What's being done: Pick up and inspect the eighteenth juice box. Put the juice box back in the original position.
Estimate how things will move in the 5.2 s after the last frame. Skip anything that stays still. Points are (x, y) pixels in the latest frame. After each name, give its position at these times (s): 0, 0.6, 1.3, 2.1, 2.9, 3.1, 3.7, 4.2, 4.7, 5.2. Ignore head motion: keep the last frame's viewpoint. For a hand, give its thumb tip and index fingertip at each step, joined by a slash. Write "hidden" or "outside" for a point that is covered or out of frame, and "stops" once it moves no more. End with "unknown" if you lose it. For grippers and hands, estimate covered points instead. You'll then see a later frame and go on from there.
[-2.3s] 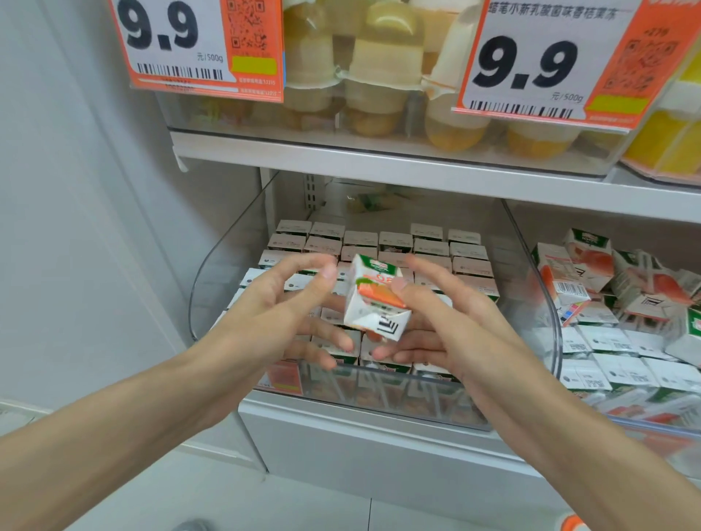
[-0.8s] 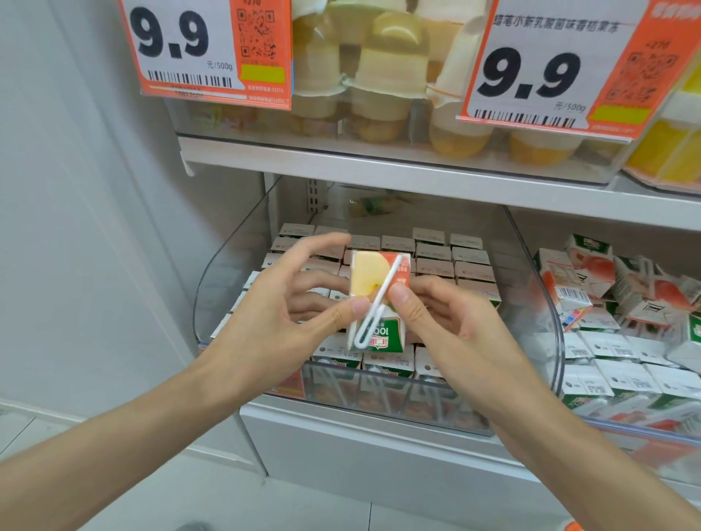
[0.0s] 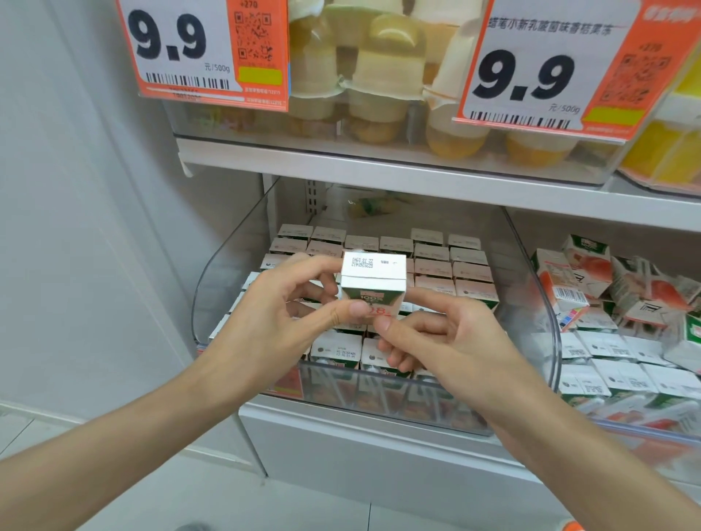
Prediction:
small juice box with yellow fruit print: (373, 285) (377, 287) (376, 299) (514, 290) (485, 314) (494, 367) stops
clear plastic bin of juice boxes: (375, 320) (375, 320) (375, 320) (375, 320) (375, 320) (375, 320) (371, 317) (366, 329) (363, 367) (368, 357)
left hand: (366, 307)/(366, 264) (368, 304)/(370, 272) (363, 306)/(380, 254) (477, 302)/(465, 256) (411, 335)/(423, 320) (368, 376)/(365, 348) (302, 376)/(296, 366) (297, 398)/(291, 392) (283, 471)/(266, 457) (382, 383)/(376, 386)
right hand: (378, 320)/(383, 288) (376, 320)/(395, 300) (393, 300)/(387, 222) (498, 286)/(504, 249) (488, 309)/(480, 297) (480, 308)/(470, 299) (386, 381)/(395, 390) (392, 401)/(398, 414) (385, 477)/(389, 490) (509, 329)/(492, 330)

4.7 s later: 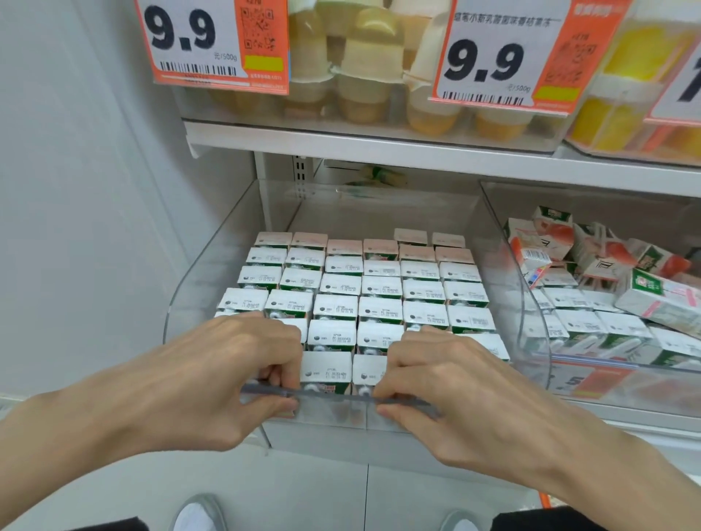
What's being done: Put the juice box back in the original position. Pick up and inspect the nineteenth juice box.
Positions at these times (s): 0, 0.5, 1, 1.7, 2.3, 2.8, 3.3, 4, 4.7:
small apple juice box with straw: (466, 292) (466, 292) (466, 292) (465, 271) (349, 262) (335, 257) (339, 263) (342, 259) (343, 256)
left hand: (296, 406)/(281, 395) (376, 331)/(371, 334) (467, 294)/(462, 272) (448, 292)/(454, 266) (340, 273)/(348, 245) (306, 253)/(335, 242) (315, 260)/(342, 244) (320, 260)/(342, 239) (326, 263)/(346, 231)
right hand: (382, 404)/(386, 417) (482, 283)/(468, 285) (497, 275)/(475, 275) (468, 282)/(464, 251) (367, 260)/(375, 237) (356, 259)/(362, 263) (368, 274)/(366, 273) (370, 265)/(369, 266) (373, 264)/(371, 257)

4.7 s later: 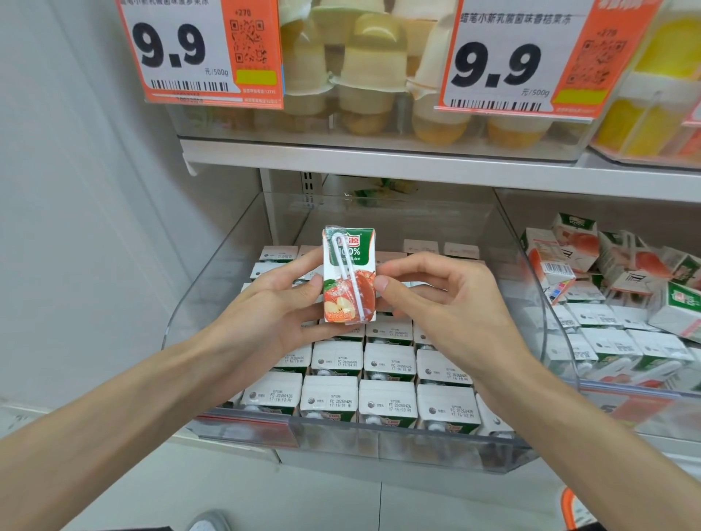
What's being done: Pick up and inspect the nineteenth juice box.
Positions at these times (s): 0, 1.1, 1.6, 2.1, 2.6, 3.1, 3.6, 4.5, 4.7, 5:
small apple juice box with straw: (348, 275) (335, 272) (335, 269) (335, 272) (343, 279) (339, 281) (334, 265) (337, 267) stops
left hand: (330, 281)/(352, 246) (327, 285)/(348, 264) (324, 284)/(350, 262) (325, 287)/(351, 269) (336, 288)/(352, 266) (324, 288)/(345, 270) (319, 270)/(332, 259) (315, 267)/(341, 256) (315, 268)/(350, 267) (319, 269)/(348, 268)
right hand: (380, 283)/(378, 276) (347, 307)/(353, 261) (377, 283)/(358, 260) (384, 283)/(358, 265) (362, 292)/(368, 277) (358, 297)/(363, 289) (354, 292)/(359, 269) (364, 291)/(361, 278) stops

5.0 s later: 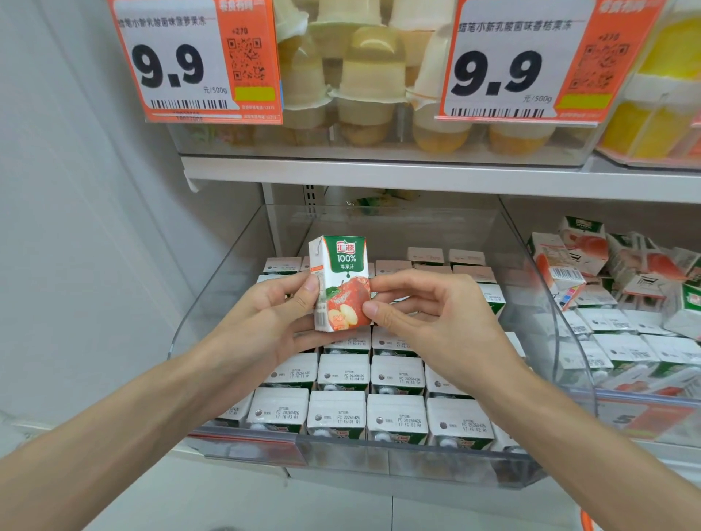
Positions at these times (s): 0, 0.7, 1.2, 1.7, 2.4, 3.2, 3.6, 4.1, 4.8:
left hand: (322, 281)/(352, 279) (318, 286)/(346, 283) (334, 290)/(352, 279) (334, 293)/(343, 272) (324, 286)/(337, 266) (313, 286)/(337, 273) (309, 287)/(337, 273) (316, 284)/(336, 270) (343, 297)/(339, 275)
right hand: (366, 306)/(366, 288) (382, 315)/(361, 287) (351, 313)/(346, 276) (351, 315)/(353, 288) (364, 300)/(360, 266) (362, 298)/(359, 274) (368, 305)/(355, 277) (365, 290)/(359, 270) (350, 323)/(343, 290)

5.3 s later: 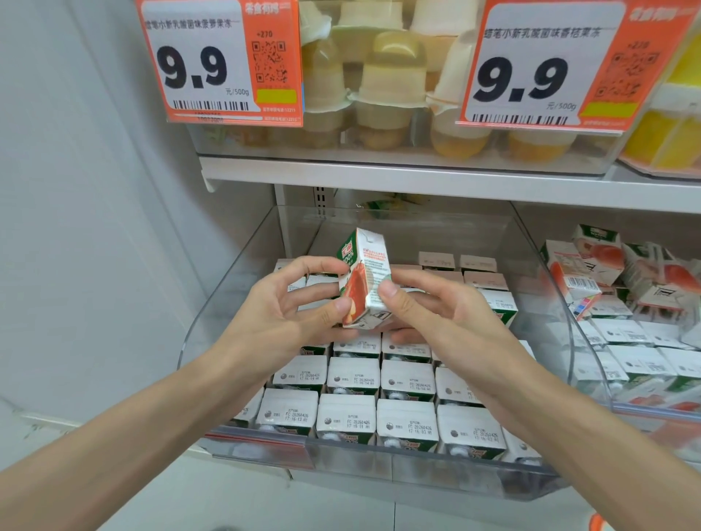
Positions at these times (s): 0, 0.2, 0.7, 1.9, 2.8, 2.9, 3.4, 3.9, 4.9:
small apple juice box with straw: (365, 278) (368, 280) (371, 287) (362, 286) (373, 285) (372, 288) (355, 295) (373, 296) (508, 319)
left hand: (349, 307)/(350, 274) (350, 304)/(353, 271) (351, 287)/(361, 251) (333, 278)/(352, 258) (348, 290)/(369, 274) (353, 300)/(365, 275) (354, 311)/(353, 271) (369, 336)/(354, 286) (460, 330)/(457, 308)
right hand: (382, 284)/(374, 267) (395, 274)/(367, 281) (398, 270)/(369, 296) (380, 297)/(370, 269) (376, 289)/(374, 278) (379, 288)/(372, 284) (373, 308)/(366, 290) (376, 315)/(373, 272) (517, 312)/(496, 292)

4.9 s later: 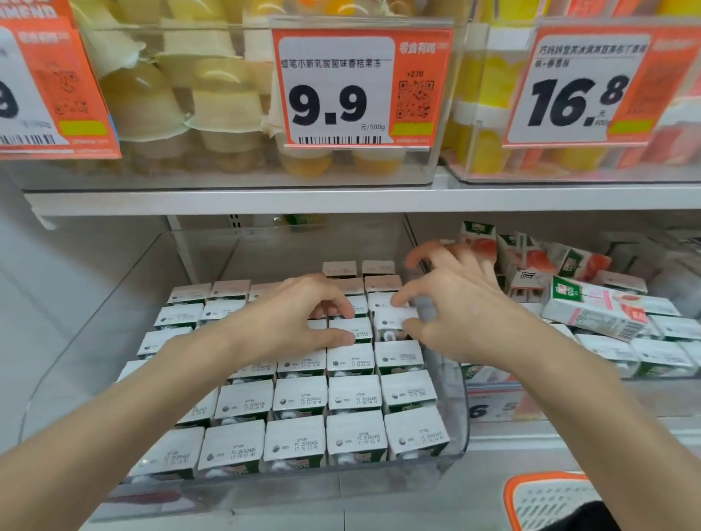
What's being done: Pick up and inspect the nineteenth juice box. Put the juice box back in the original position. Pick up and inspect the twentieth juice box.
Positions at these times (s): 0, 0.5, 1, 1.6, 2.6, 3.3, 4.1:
small apple juice box with straw: (382, 300) (384, 303) (315, 305) (229, 315) (232, 307) (212, 300) (213, 297)
left hand: (356, 337)/(356, 314) (348, 346)/(337, 320) (312, 333)/(308, 290) (207, 305)/(230, 287) (213, 310)/(232, 287) (206, 302)/(240, 279) (207, 302)/(235, 274)
right hand: (400, 313)/(385, 295) (379, 313)/(362, 294) (318, 311)/(314, 271) (263, 307)/(262, 276) (266, 308)/(262, 308) (246, 333)/(236, 293) (252, 329)/(241, 288)

